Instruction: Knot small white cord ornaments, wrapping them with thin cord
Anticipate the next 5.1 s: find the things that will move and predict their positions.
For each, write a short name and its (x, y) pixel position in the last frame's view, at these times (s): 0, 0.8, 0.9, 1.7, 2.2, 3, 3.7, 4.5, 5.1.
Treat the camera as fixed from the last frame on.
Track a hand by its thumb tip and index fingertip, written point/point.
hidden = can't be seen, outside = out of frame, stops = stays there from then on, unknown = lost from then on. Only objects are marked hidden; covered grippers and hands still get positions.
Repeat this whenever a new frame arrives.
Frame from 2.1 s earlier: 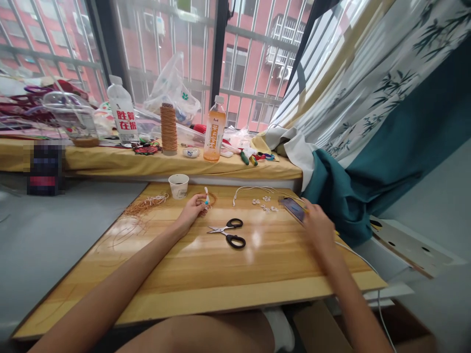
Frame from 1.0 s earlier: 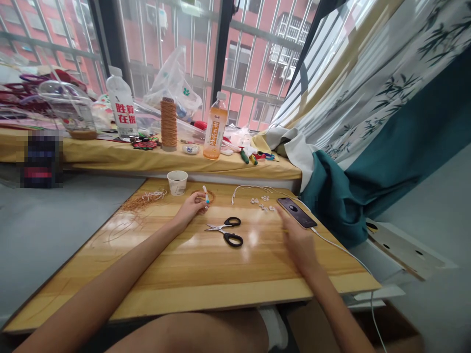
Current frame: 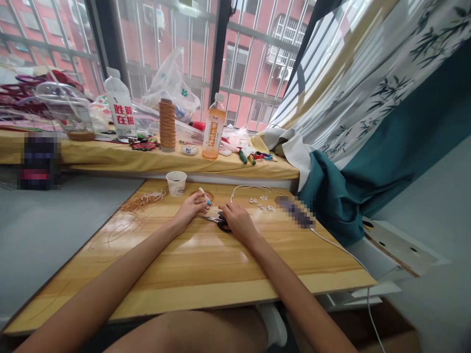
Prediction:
small white knotted cord: (205, 196) (208, 199) (208, 199) (205, 199) (206, 198) (206, 196) (209, 199) (212, 201) (213, 205)
thin yellow craft tool: hidden hidden hidden (318, 225) (298, 223) hidden hidden hidden hidden
left hand: (211, 203)/(209, 197) (214, 205)/(211, 199) (214, 206)/(211, 200) (212, 206)/(211, 199) (213, 205)/(210, 199) (211, 204)/(206, 195) (211, 205)/(207, 196) (214, 207)/(211, 199) (217, 211)/(215, 207)
right hand: (221, 214)/(219, 210) (221, 215)/(218, 210) (220, 215)/(217, 211) (317, 225)/(314, 222) (297, 220)/(292, 206) (222, 212)/(224, 207) (221, 215)/(216, 208) (220, 216)/(219, 216) (223, 217)/(221, 220)

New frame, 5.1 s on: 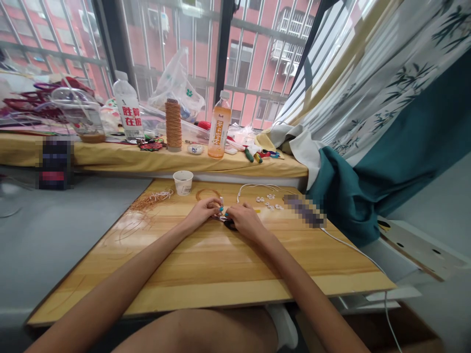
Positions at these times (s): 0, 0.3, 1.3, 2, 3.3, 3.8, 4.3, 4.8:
small white knotted cord: (220, 204) (223, 207) (217, 200) (219, 200) (213, 197) (216, 197) stops
thin yellow craft tool: hidden hidden (246, 210) (245, 213) hidden (240, 219) (240, 215) (244, 214)
right hand: (231, 216)/(229, 219) (229, 214)/(227, 222) (229, 212)/(227, 209) (228, 216)/(229, 216) (328, 217)/(331, 210) (239, 221)/(237, 223) (232, 215)/(233, 217) (230, 215)/(227, 211)

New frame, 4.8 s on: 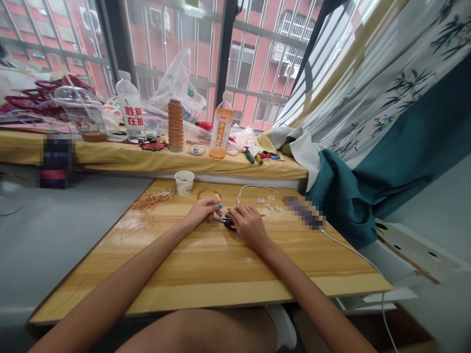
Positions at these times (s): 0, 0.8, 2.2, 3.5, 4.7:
small white knotted cord: (219, 201) (222, 204) (223, 207) (221, 212) (217, 210)
right hand: (231, 216)/(228, 211) (231, 219)/(231, 220) (229, 220)/(229, 219) stops

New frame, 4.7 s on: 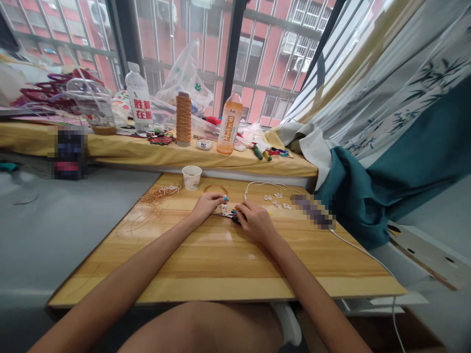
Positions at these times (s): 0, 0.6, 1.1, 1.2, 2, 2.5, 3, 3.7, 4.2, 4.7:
small white knotted cord: (224, 206) (229, 200) (237, 199) (238, 191) (242, 196) (245, 196) (245, 197) (245, 198) (238, 198) (243, 191)
thin yellow craft tool: (247, 207) (250, 207) (255, 202) (261, 204) (255, 213) (255, 215) (254, 212) (257, 215) (256, 211) (268, 195)
left hand: (229, 199)/(228, 201) (230, 195)/(230, 194) (238, 205)/(242, 199) (237, 200)/(235, 194) (234, 199)/(238, 197) (239, 199)/(237, 199) (237, 200)/(239, 198) (239, 206)/(239, 207) (239, 198)/(239, 200) (237, 203)/(239, 198)
right hand: (237, 212)/(235, 213) (239, 199)/(236, 210) (240, 199)/(238, 201) (246, 195)/(243, 197) (239, 203)/(236, 208) (237, 206)/(233, 208) (237, 205)/(233, 206) (241, 209)/(239, 214) (240, 206)/(243, 213) (258, 191)/(257, 189)

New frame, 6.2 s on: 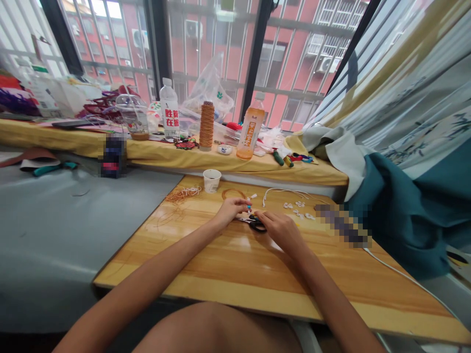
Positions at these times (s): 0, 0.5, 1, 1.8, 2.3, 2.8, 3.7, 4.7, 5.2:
small white knotted cord: (252, 200) (257, 200) (257, 202) (254, 203) (255, 206) (255, 206) (255, 208) (249, 205) (248, 210)
right hand: (262, 222)/(254, 214) (262, 220)/(257, 217) (261, 221)/(260, 223) (259, 219)/(260, 222) (259, 224)/(253, 217) (263, 220)/(258, 220) (257, 221)/(256, 219) (252, 226)/(251, 224) (256, 222)/(252, 218)

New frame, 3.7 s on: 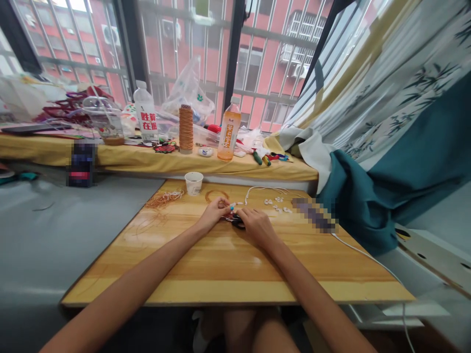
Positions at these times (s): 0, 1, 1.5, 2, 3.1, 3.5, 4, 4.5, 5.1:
small white knotted cord: (236, 206) (230, 203) (230, 209) (227, 209) (227, 212) stops
right hand: (239, 218)/(238, 217) (234, 223)/(233, 221) (238, 219)/(234, 216) (238, 222)/(235, 217) (237, 223)/(236, 217) (240, 217)/(238, 216) (238, 223)/(236, 216) (233, 223)/(233, 218) (231, 224)/(234, 220)

